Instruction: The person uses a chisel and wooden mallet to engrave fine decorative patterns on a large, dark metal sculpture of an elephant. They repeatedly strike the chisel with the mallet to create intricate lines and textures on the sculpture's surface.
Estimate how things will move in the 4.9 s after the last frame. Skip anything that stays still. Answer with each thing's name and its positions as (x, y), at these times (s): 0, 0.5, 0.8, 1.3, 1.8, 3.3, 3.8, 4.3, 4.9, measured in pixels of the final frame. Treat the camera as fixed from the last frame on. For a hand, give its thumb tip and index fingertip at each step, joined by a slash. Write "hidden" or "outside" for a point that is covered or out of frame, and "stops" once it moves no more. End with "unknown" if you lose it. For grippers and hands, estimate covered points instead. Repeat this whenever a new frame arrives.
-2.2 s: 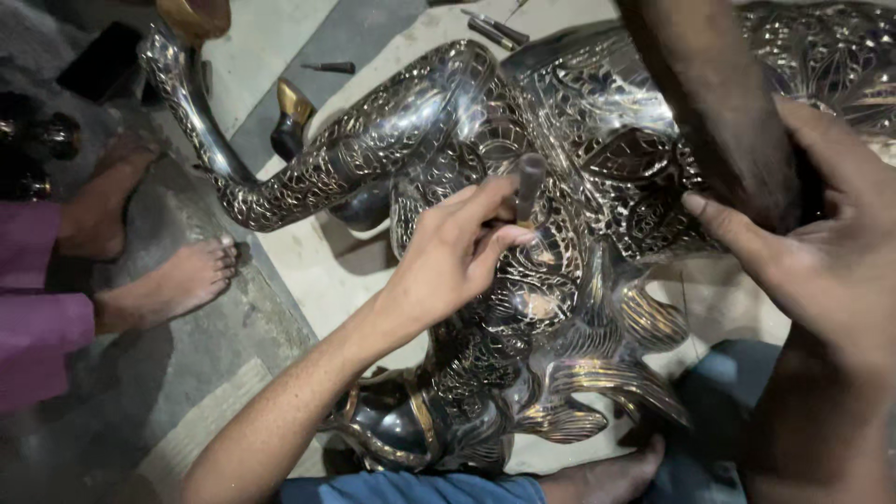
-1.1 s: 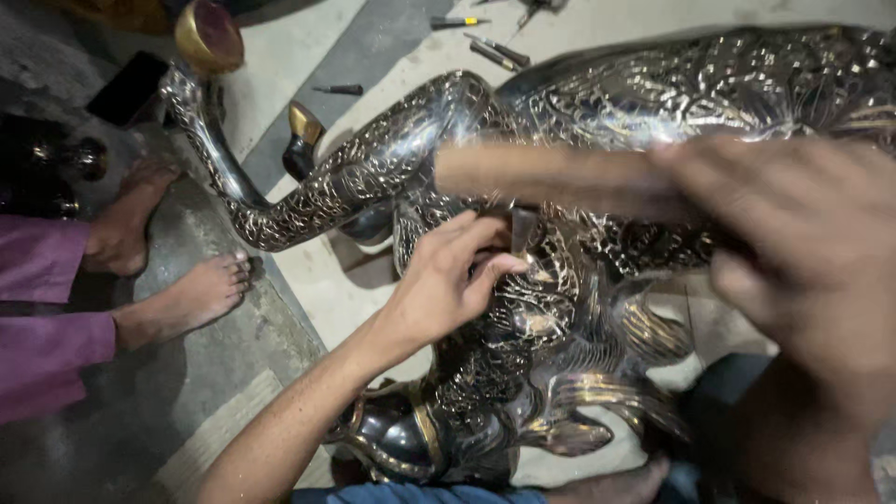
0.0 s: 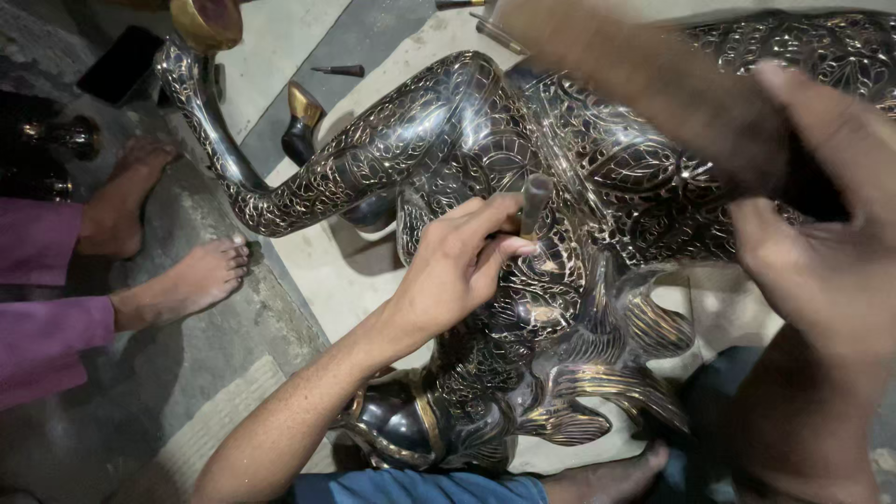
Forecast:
wooden stick mallet: (679, 105) (685, 90) (613, 178) (620, 148) (648, 113) (613, 179) (645, 126) (626, 182) (615, 173)
left hand: (523, 245)/(527, 206) (520, 246)/(520, 207) (518, 245)/(516, 212) (522, 237)/(529, 206) (519, 241)/(526, 200) (522, 244)/(523, 219) (532, 241)/(529, 204) (527, 245)/(519, 219) (523, 245)/(524, 224)
right hand: (733, 196)/(758, 67) (711, 212)/(732, 88) (715, 239)/(687, 147) (717, 218)/(716, 130) (717, 201)/(714, 78) (731, 234)/(685, 157) (730, 230)/(741, 111) (702, 262)/(679, 142) (709, 230)/(697, 148)

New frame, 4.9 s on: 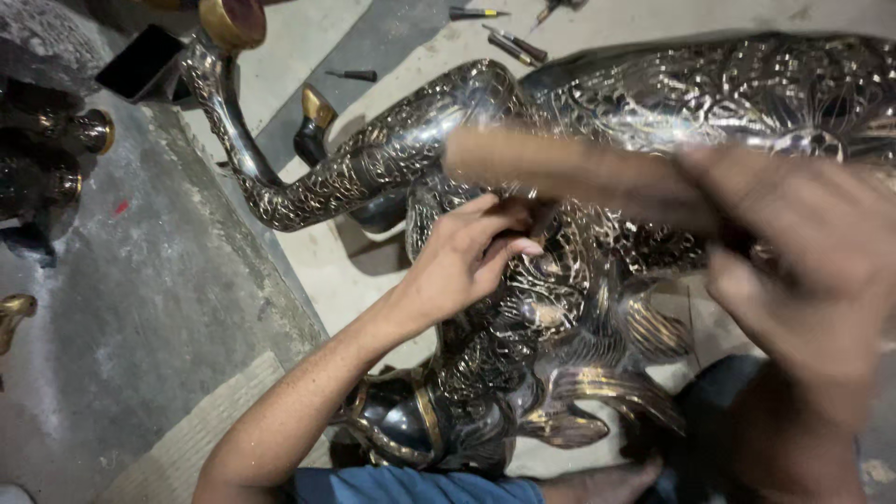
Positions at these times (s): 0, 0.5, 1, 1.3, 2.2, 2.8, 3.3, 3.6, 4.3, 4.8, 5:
wooden stick mallet: (620, 181) (658, 127) (639, 131) (669, 95) (609, 178) (610, 181) (678, 123) (610, 187) (675, 115) (842, 257) (808, 298)
metal chisel with brass band: (540, 221) (528, 197) (558, 207) (555, 215) (550, 218) (547, 221) (560, 212) (542, 223) (527, 170) (605, 258) (617, 282)
left hand: (528, 249)/(530, 228) (530, 234)/(532, 193) (542, 238)/(547, 196) (538, 244)/(546, 212) (540, 238)/(552, 205) (529, 233)/(556, 208) (530, 237)/(551, 203) (516, 235)/(557, 198) (533, 222)/(532, 177) (571, 283)/(606, 246) (572, 290)/(612, 265)
right hand: (710, 237)/(700, 158) (752, 242)/(771, 139) (714, 217)/(751, 126) (704, 211)/(695, 109) (694, 228)/(675, 142) (705, 217)/(665, 143) (719, 219)/(725, 119) (714, 211)/(699, 130) (727, 222)/(764, 121) (704, 307)/(783, 265) (679, 320)/(737, 300)

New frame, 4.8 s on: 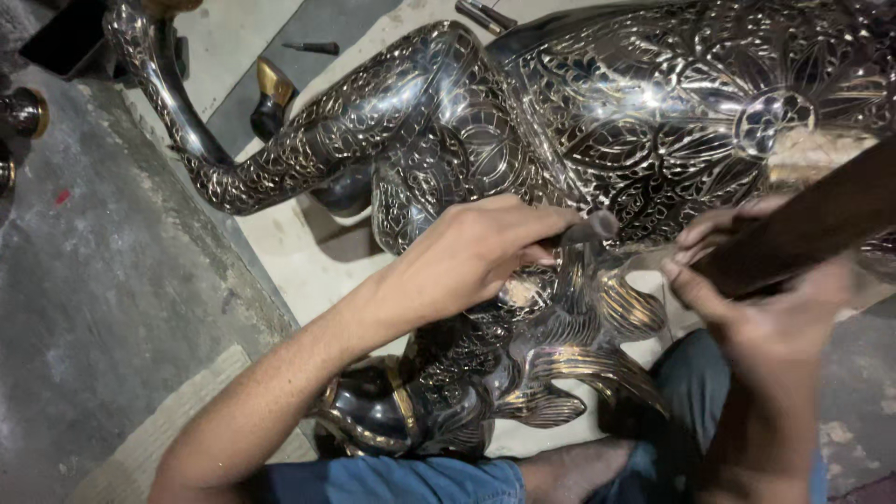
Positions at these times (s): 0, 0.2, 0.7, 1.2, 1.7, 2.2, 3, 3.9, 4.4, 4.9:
wooden stick mallet: (809, 224) (776, 267) (809, 323) (737, 308) (820, 327) (743, 256) (715, 285) (795, 289) (730, 273) (801, 280)
metal chisel with brass band: (578, 234) (591, 258) (596, 268) (601, 269) (600, 273) (597, 227) (599, 250) (603, 242) stops
left hand: (546, 260)/(580, 221) (546, 268)/(585, 240) (526, 253)/(590, 247) (530, 255)/(589, 248) (527, 259)/(586, 246) (553, 251)/(590, 208) (550, 252)/(596, 236) (554, 252)/(598, 219) (553, 249)/(599, 221) (553, 249)/(593, 225)
right hand: (677, 280)/(753, 234) (653, 294)/(708, 272) (704, 274)/(769, 251) (696, 285)/(712, 265) (715, 277)/(747, 271) (679, 286)/(701, 264) (702, 298)/(720, 281) (697, 293)/(727, 280) (692, 284)/(720, 270) (685, 279)/(735, 259)

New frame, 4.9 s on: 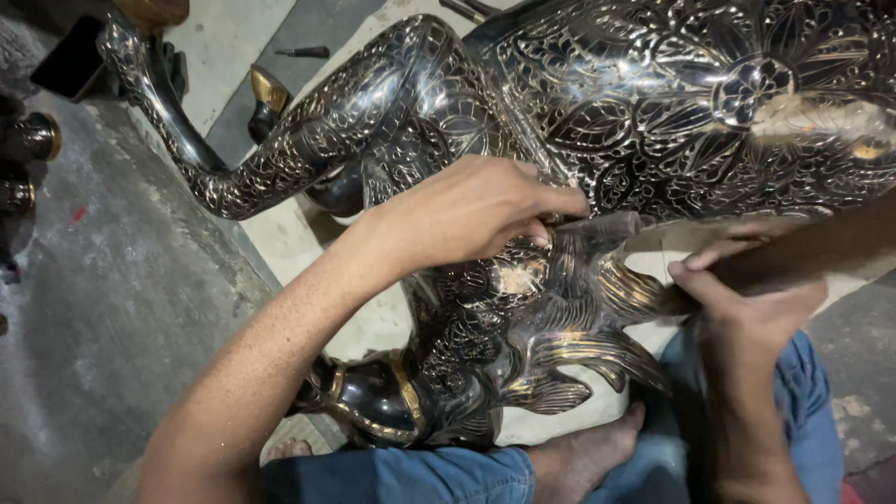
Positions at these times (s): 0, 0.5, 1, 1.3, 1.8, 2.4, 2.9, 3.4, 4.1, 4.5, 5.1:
wooden stick mallet: (805, 252) (692, 244) (791, 260) (755, 265) (713, 216) (754, 225) (733, 291) (812, 283) (808, 268) stops
metal chisel with brass band: (592, 227) (589, 225) (591, 224) (589, 225) (577, 191) (582, 208) (606, 309) (778, 277) (740, 275) (729, 275) (720, 276)
left hand: (547, 235)/(586, 209) (547, 227)/(591, 210) (547, 226)/(585, 205) (546, 235)/(578, 205) (540, 232)/(564, 188) (539, 225)/(565, 202) (549, 360)/(566, 335) (251, 339)/(258, 325) (305, 374)/(313, 353) (311, 376)/(316, 351) (306, 371)/(307, 341)
right hand: (686, 259)/(736, 235) (688, 274)/(708, 241) (701, 274)/(734, 248) (693, 267)/(720, 246) (655, 277)/(707, 215) (709, 257)/(795, 206) (602, 328)/(649, 290) (840, 248)/(872, 234) (789, 248)/(834, 230) (775, 245)/(820, 229) (763, 249)/(808, 227)

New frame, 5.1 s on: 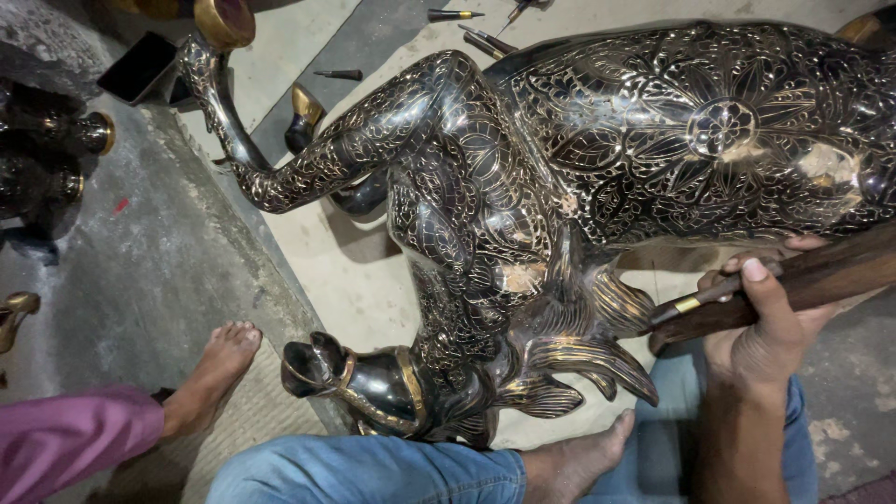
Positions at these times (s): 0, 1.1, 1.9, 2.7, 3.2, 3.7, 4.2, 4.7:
wooden stick mallet: (784, 290) (702, 202) (692, 222) (743, 236) (723, 234) (755, 232) (789, 233) (669, 211)
metal chisel with brass band: (707, 295) (573, 199) (578, 211) (576, 217) (575, 213) (575, 211) (572, 211) (568, 207)
left hand: (314, 365)/(317, 337) (545, 225)/(573, 176) (544, 230)/(575, 193) (542, 237)/(570, 201) (543, 234)/(569, 197) (540, 231)/(569, 201) (545, 233)/(567, 201) (537, 227)/(564, 196)
right hand: (746, 272)/(787, 254) (690, 260)/(739, 182) (702, 262)/(738, 210) (702, 254)/(742, 219) (696, 251)/(728, 213) (709, 261)/(746, 222) (730, 231)/(805, 197) (696, 257)/(697, 199)

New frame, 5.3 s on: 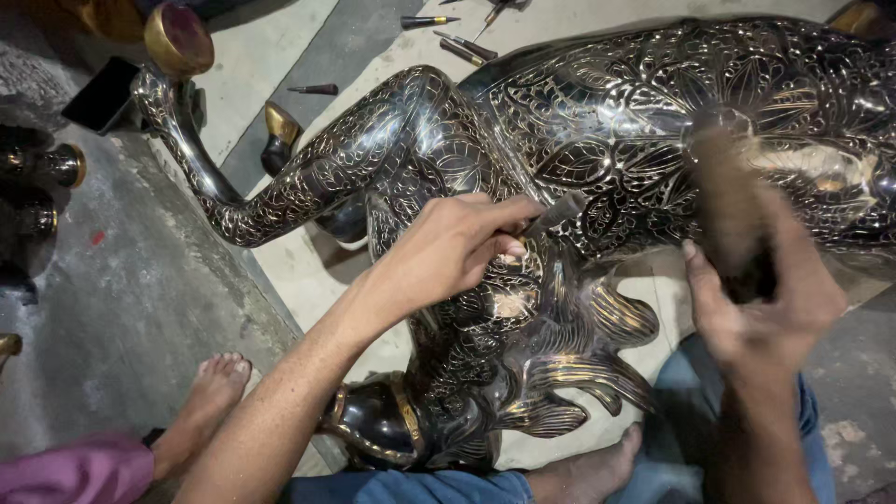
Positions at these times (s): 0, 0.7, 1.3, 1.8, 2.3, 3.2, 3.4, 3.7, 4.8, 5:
wooden stick mallet: (731, 213) (726, 226) (782, 225) (704, 218) (658, 215) (697, 175) (713, 150) (766, 152) (722, 174) (647, 200)
metal chisel with brass band: (549, 220) (544, 220) (540, 224) (537, 224) (539, 226) (532, 203) (534, 194) (548, 208) (546, 209) (542, 203)
left hand: (521, 245)/(540, 211) (513, 248)/(533, 208) (514, 253)/(531, 215) (512, 252)/(525, 216) (510, 253)/(527, 221) (538, 246)/(537, 207) (519, 242)/(521, 185) (531, 246)/(547, 202) (522, 241)/(534, 205) (523, 238)/(535, 200)
right hand: (709, 246)/(764, 197) (698, 241)/(724, 202) (715, 238)/(731, 213) (701, 245)/(745, 166) (702, 242)/(716, 175) (603, 236)/(639, 200) (676, 239)/(748, 135) (711, 217)/(771, 117) (698, 221)/(740, 150) (634, 244)/(666, 162)

